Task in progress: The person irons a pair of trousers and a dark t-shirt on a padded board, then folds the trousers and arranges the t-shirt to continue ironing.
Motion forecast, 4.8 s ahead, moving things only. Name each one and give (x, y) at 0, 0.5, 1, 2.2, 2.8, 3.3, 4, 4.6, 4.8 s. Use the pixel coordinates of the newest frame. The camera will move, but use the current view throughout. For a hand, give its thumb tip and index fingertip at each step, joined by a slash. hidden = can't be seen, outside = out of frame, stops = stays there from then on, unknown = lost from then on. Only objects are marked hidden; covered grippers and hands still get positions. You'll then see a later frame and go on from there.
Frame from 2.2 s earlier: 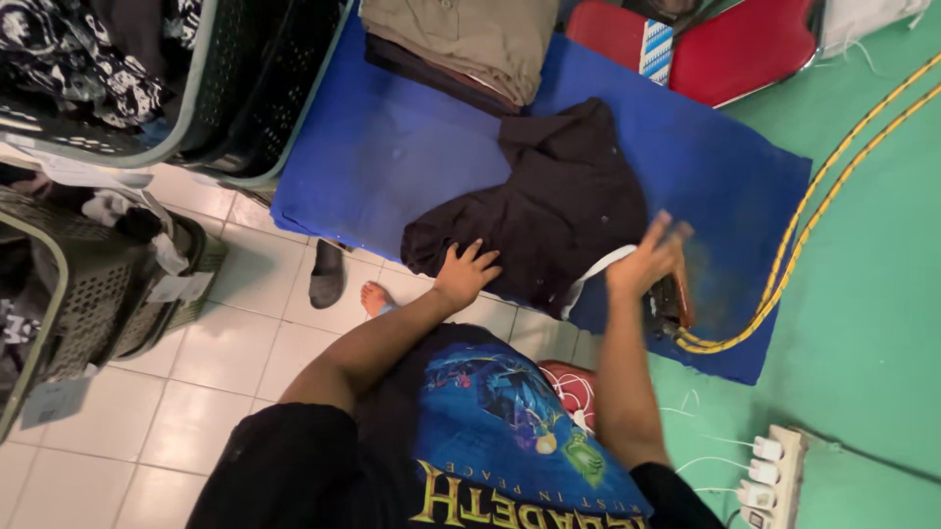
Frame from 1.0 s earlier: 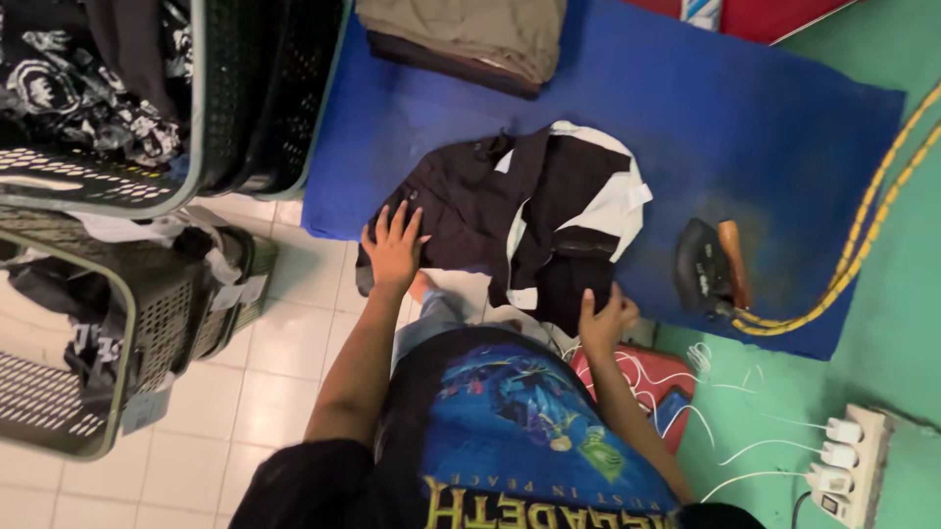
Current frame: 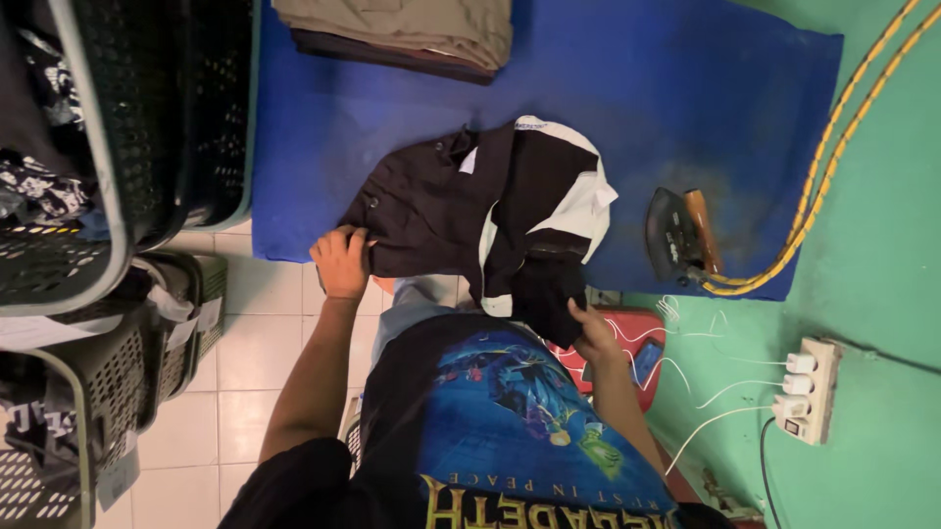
left hand: (371, 238)/(364, 229) (370, 238)/(360, 228) (395, 236)/(386, 217) (584, 240)/(589, 238) (567, 234)/(571, 231) (581, 268)/(594, 238) (595, 289)/(603, 274) (591, 276)/(599, 268) (589, 278)/(600, 271)
right hand: (571, 299)/(561, 290) (587, 288)/(600, 276) (583, 301)/(599, 270) (595, 281)/(602, 269) (564, 287)/(568, 268) (575, 299)/(568, 289) (571, 306)/(572, 304) (551, 316)/(562, 301) (556, 313)/(558, 297)

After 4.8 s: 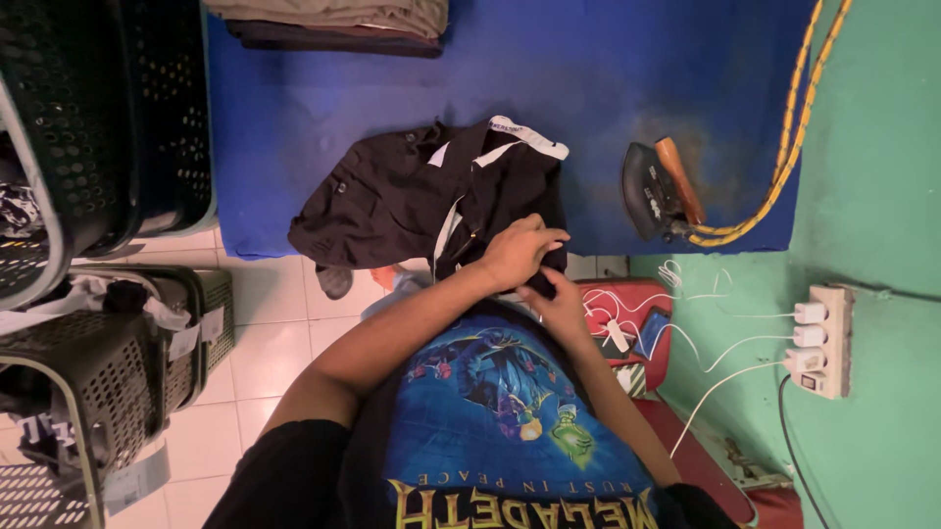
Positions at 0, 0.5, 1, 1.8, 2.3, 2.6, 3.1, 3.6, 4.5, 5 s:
black shorts with white waistband lining: (441, 198) (445, 198) (438, 199) (449, 217) (436, 207) (443, 202) (437, 205) (437, 203) (443, 203) (447, 206)
left hand: (554, 246)/(565, 237) (550, 250)/(569, 239) (553, 251)/(565, 240) (442, 180)/(430, 152) (524, 250)/(522, 233) (542, 269)/(554, 248) (559, 251)/(553, 242) (556, 250)/(554, 240) (551, 243)/(549, 234) (551, 236)/(545, 223)
right hand: (525, 285)/(528, 269) (540, 276)/(551, 265) (539, 270)/(552, 260) (559, 299)/(559, 284) (544, 297)/(543, 282) (554, 280)/(549, 275) (561, 277)/(566, 270) (594, 272)/(609, 267) (642, 353)/(649, 352) (589, 375)/(590, 378)

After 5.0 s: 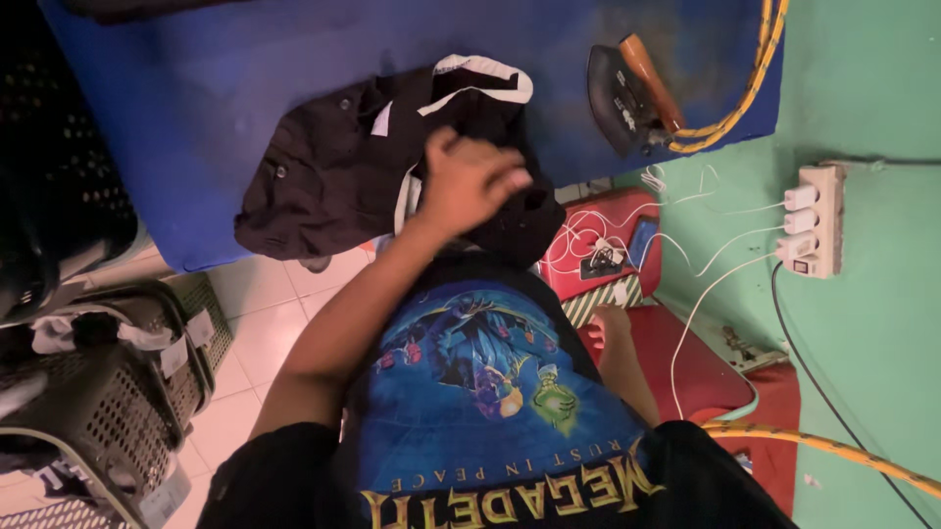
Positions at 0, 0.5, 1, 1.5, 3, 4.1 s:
black shorts with white waistband lining: (400, 169) (408, 158) (399, 167) (437, 177) (406, 110) (404, 104)
left hand: (521, 181)/(513, 167) (371, 120)/(334, 88) (332, 123)/(319, 112) (278, 124)/(272, 116) (265, 190)/(253, 177) (265, 222)/(256, 187)
right hand: (589, 307)/(590, 309) (613, 116)/(622, 100) (495, 117)/(501, 98) (591, 126)/(597, 108) (530, 150)/(546, 145) (577, 177)/(568, 142)

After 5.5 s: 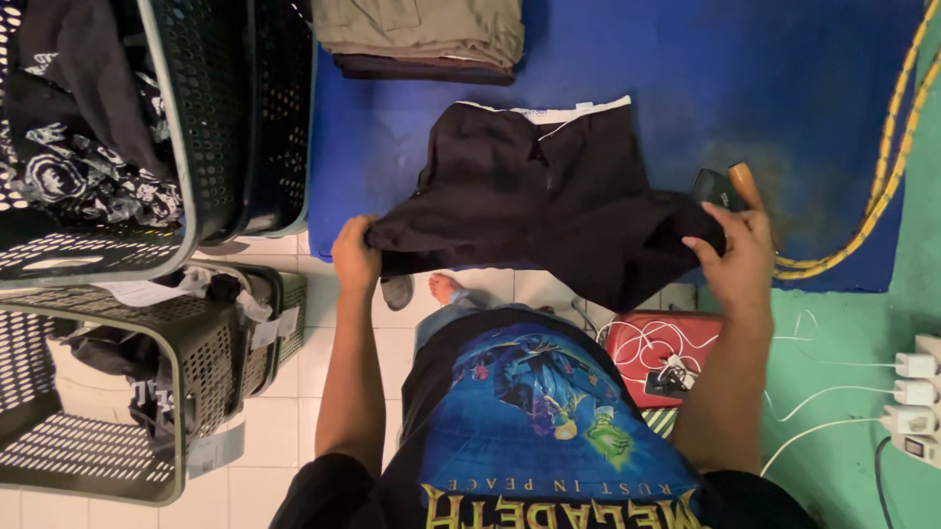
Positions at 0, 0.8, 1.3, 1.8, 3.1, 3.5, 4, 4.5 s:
black shorts with white waistband lining: (541, 198) (544, 233) (568, 146) (523, 170) (523, 170) (521, 178) (524, 177) (536, 188)
left hand: (366, 239)/(373, 220) (337, 180)/(324, 167) (327, 188)/(328, 181) (388, 242)/(375, 227) (413, 245)/(406, 227) (389, 249)/(384, 239) (400, 246)/(383, 236) (394, 264)/(392, 250)
right hand: (685, 241)/(709, 204) (802, 197)/(828, 181) (855, 205)/(836, 183) (651, 242)/(672, 232) (645, 254)/(669, 242) (662, 254)/(675, 253) (631, 218)/(644, 213) (462, 165)/(466, 151)

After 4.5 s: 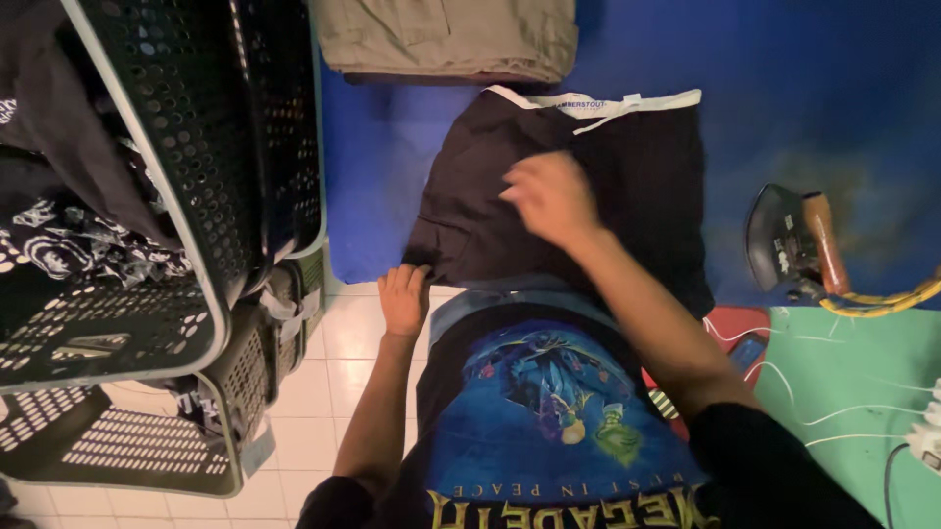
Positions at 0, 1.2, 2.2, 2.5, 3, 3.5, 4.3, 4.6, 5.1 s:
black shorts with white waistband lining: (581, 198) (565, 214) (592, 205) (586, 205) (579, 216) (558, 197) (557, 220) (552, 237) (541, 271)
left hand: (430, 280)/(428, 266) (457, 282)/(451, 264) (490, 317)/(479, 281) (475, 320)/(469, 295) (484, 319)/(468, 302) (475, 295)/(455, 281) (499, 137)/(493, 134) (525, 195)/(516, 190) (543, 239)/(545, 233)
right hand: (507, 195)/(512, 181) (460, 229)/(453, 219) (481, 266)/(482, 268) (480, 276)/(484, 278) (480, 285)/(480, 287) (578, 188)/(599, 163) (654, 136)/(660, 137) (638, 213)/(635, 212) (583, 252)/(585, 254)

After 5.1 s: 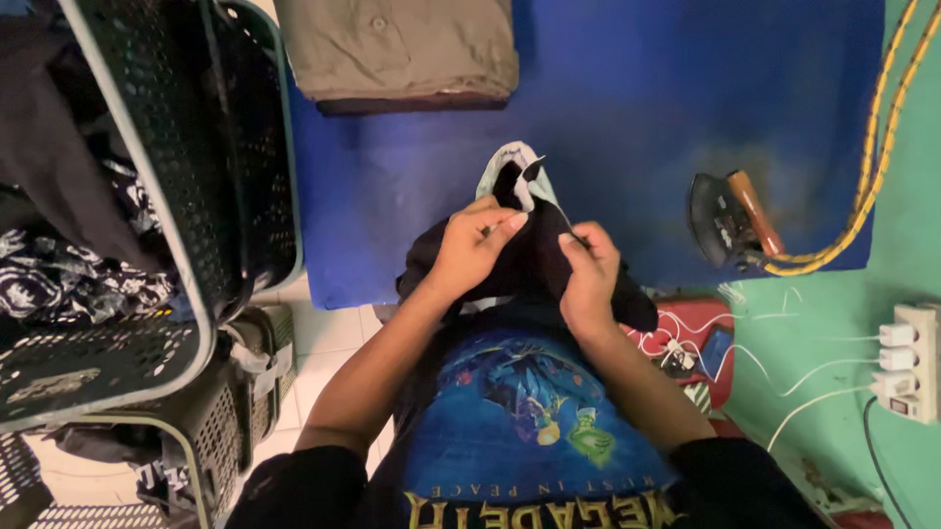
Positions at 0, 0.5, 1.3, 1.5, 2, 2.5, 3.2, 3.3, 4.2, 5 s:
black shorts with white waistband lining: (523, 257) (514, 271) (493, 264) (497, 257) (541, 261) (698, 279) (731, 354) (716, 337) (562, 232) (560, 237)
left hand: (521, 222)/(522, 220) (525, 242)/(528, 237) (515, 250)/(511, 249) (516, 242)/(509, 248) (538, 202)/(552, 151) (593, 173)/(661, 170) (632, 252)/(676, 230) (622, 278)/(663, 250) (552, 221)/(552, 169) (566, 204)/(556, 192)
right hand: (558, 237)/(561, 239) (543, 241)/(550, 254) (507, 254)/(515, 242) (500, 258)/(518, 249) (543, 296)/(564, 300) (819, 357)/(826, 364) (885, 337)/(901, 335) (855, 328)/(862, 327) (576, 204)/(577, 183) (559, 233)/(570, 191)

